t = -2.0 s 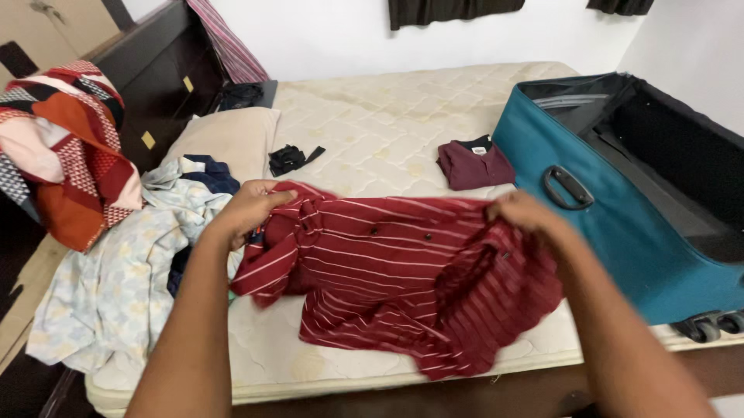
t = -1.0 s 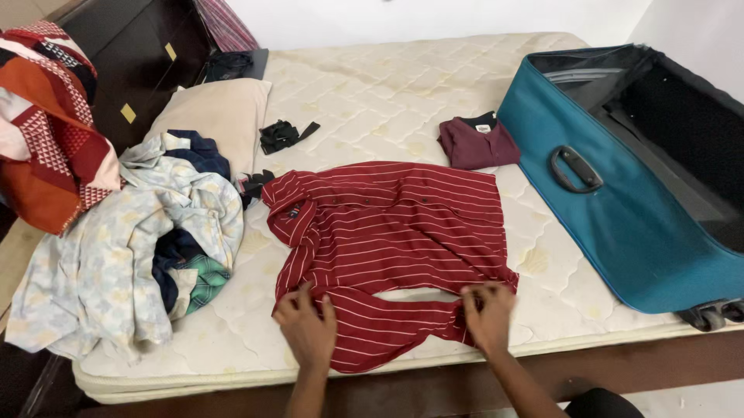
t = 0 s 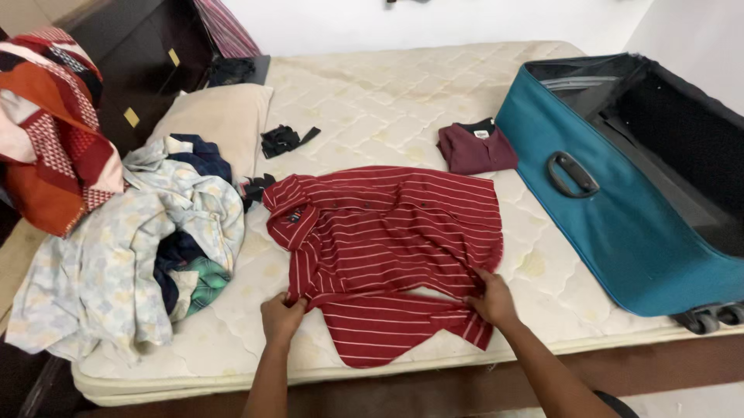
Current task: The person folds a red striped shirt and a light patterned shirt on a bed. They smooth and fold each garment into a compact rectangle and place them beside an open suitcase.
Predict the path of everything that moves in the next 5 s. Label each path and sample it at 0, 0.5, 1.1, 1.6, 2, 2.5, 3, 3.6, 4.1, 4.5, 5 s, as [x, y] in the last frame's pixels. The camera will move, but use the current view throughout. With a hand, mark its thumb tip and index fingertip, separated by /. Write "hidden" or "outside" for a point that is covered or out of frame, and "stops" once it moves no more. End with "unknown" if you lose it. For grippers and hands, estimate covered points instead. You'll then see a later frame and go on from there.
red striped shirt: [389, 246] [388, 245] [420, 273] [438, 306] [413, 287] [383, 182] [357, 184] [360, 178] [345, 214] [361, 220] [376, 240]
left hand: [304, 299]/[298, 298] [289, 280]/[286, 257] [290, 262]/[251, 228] [293, 271]/[288, 258] [301, 266]/[296, 256] [285, 138]/[224, 109] [310, 250]/[288, 255] [297, 219]/[285, 219] [238, 265]/[252, 254] [261, 284]/[257, 279] [300, 341]/[296, 324]
right hand: [465, 300]/[476, 265] [497, 255]/[508, 248] [588, 230]/[600, 229] [630, 234]/[633, 237] [557, 230]/[556, 231] [501, 134]/[527, 103] [471, 244]/[468, 239] [441, 238]/[441, 236] [431, 225]/[431, 228] [493, 233]/[498, 238] [502, 298]/[498, 295]

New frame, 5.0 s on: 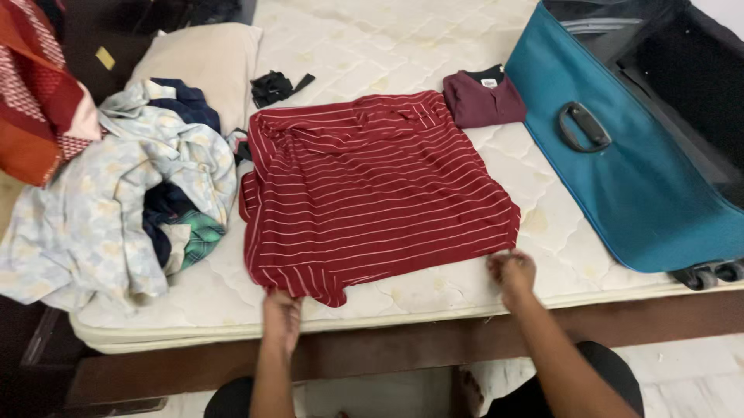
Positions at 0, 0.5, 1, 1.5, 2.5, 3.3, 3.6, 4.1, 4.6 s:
red striped shirt: [374, 195] [373, 185] [373, 192] [374, 189] [373, 201] [381, 215] [379, 220] [375, 224] [371, 225]
left hand: [298, 295]/[294, 278] [331, 280]/[316, 289] [280, 287]/[302, 271] [323, 289]/[321, 279] [279, 263]/[276, 259] [269, 302]/[252, 289] [246, 320]/[232, 310] [253, 308]/[256, 317] [231, 313]/[233, 307]
right hand: [500, 255]/[496, 253] [429, 286]/[423, 276] [365, 313]/[384, 268] [434, 265]/[416, 264] [496, 243]/[510, 242] [545, 247]/[541, 248] [530, 269]/[525, 274] [495, 266]/[525, 261] [500, 268]/[512, 257]

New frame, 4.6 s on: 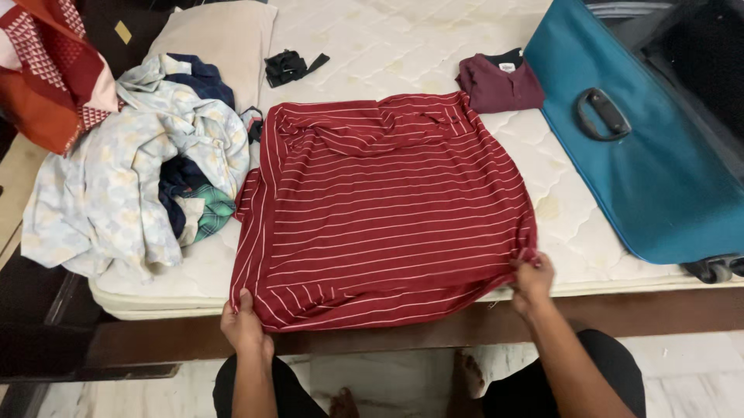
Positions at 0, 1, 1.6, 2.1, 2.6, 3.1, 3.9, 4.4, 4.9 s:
red striped shirt: [384, 211] [395, 212] [391, 202] [402, 191] [399, 204] [400, 197] [411, 210] [409, 219] [416, 165]
left hand: [243, 291]/[245, 285] [260, 200]/[240, 201] [272, 153]/[272, 153] [284, 177]/[274, 164] [286, 246]/[270, 255] [293, 262]/[288, 259] [273, 280]/[280, 285] [282, 306]/[275, 304] [281, 167]/[275, 164]
right hand: [511, 261]/[524, 250] [503, 172]/[526, 163] [476, 112]/[479, 118] [511, 148]/[522, 135] [520, 241]/[553, 246] [520, 248]/[526, 257] [563, 258]/[555, 252] [573, 265]/[570, 263] [574, 156]/[552, 159]

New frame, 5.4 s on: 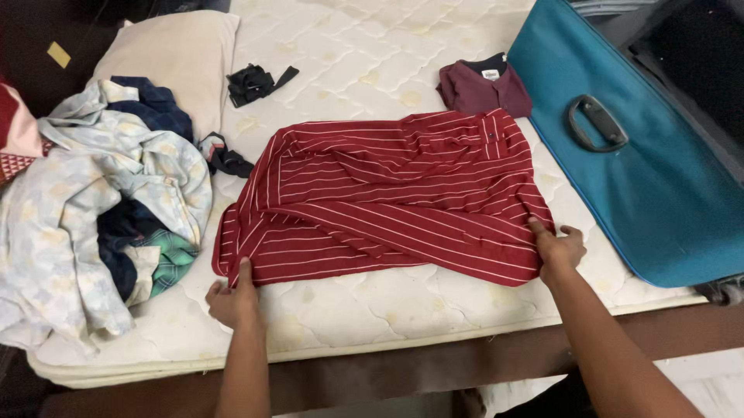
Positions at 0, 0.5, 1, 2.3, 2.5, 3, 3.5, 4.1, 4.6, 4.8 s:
red striped shirt: [389, 200] [390, 218] [390, 257] [393, 246] [394, 249] [391, 257] [390, 250] stops
left hand: [247, 261]/[226, 278] [241, 285]/[231, 280] [232, 349]/[182, 352] [258, 269]/[253, 266] [267, 274]/[247, 260] [390, 312]/[373, 282] [353, 347]/[352, 284] [378, 308]/[352, 260] [379, 296]/[355, 263] [373, 295]/[363, 274]
right hand: [530, 222]/[559, 229] [547, 242]/[547, 243] [587, 274]/[577, 271] [569, 184]/[578, 181] [566, 172]/[570, 167] [512, 168]/[510, 171] [537, 198]/[542, 208] [555, 204]/[567, 201] [439, 258]/[443, 244] [429, 257]/[435, 251]

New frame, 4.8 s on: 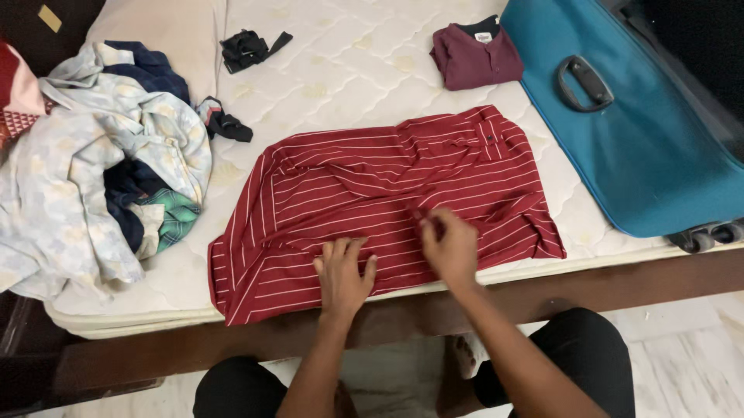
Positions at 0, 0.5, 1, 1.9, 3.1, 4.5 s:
left hand: [372, 258]/[362, 239] [352, 259]/[341, 236] [388, 241]/[379, 228] [383, 260]/[375, 236] [400, 297]/[406, 285] [277, 247]/[278, 236]
right hand: [426, 220]/[432, 215] [554, 176]/[559, 175] [429, 233]/[430, 221] [507, 187]/[511, 187] [420, 229]/[420, 225] [495, 252]/[474, 248]

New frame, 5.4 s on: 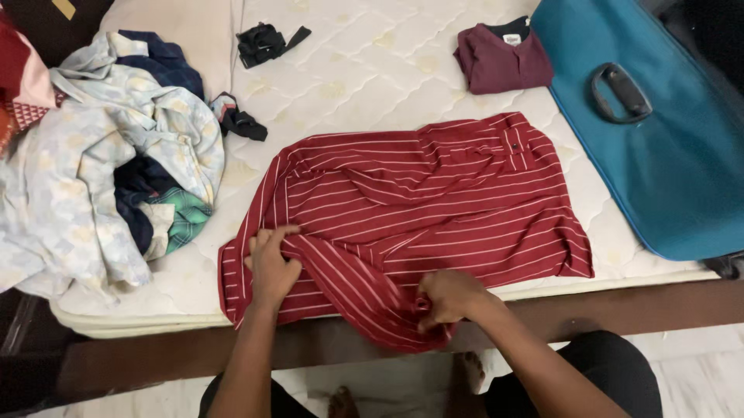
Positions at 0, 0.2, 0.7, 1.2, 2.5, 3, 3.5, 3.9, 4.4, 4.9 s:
left hand: [290, 265]/[296, 232] [279, 256]/[289, 232] [270, 261]/[273, 236] [290, 266]/[275, 251] [321, 219]/[317, 214] [352, 255]/[325, 248] [328, 266]/[308, 233] [350, 239]/[334, 217] [370, 243]/[345, 216] [317, 182]/[308, 167]
right hand: [422, 335]/[430, 308] [397, 278]/[406, 270] [452, 274]/[447, 256] [510, 203]/[503, 197] [560, 219]/[551, 216] [559, 210]/[560, 208] [555, 215]/[565, 211] [521, 226]/[546, 204] [500, 236]/[523, 211] [506, 188]/[505, 164]

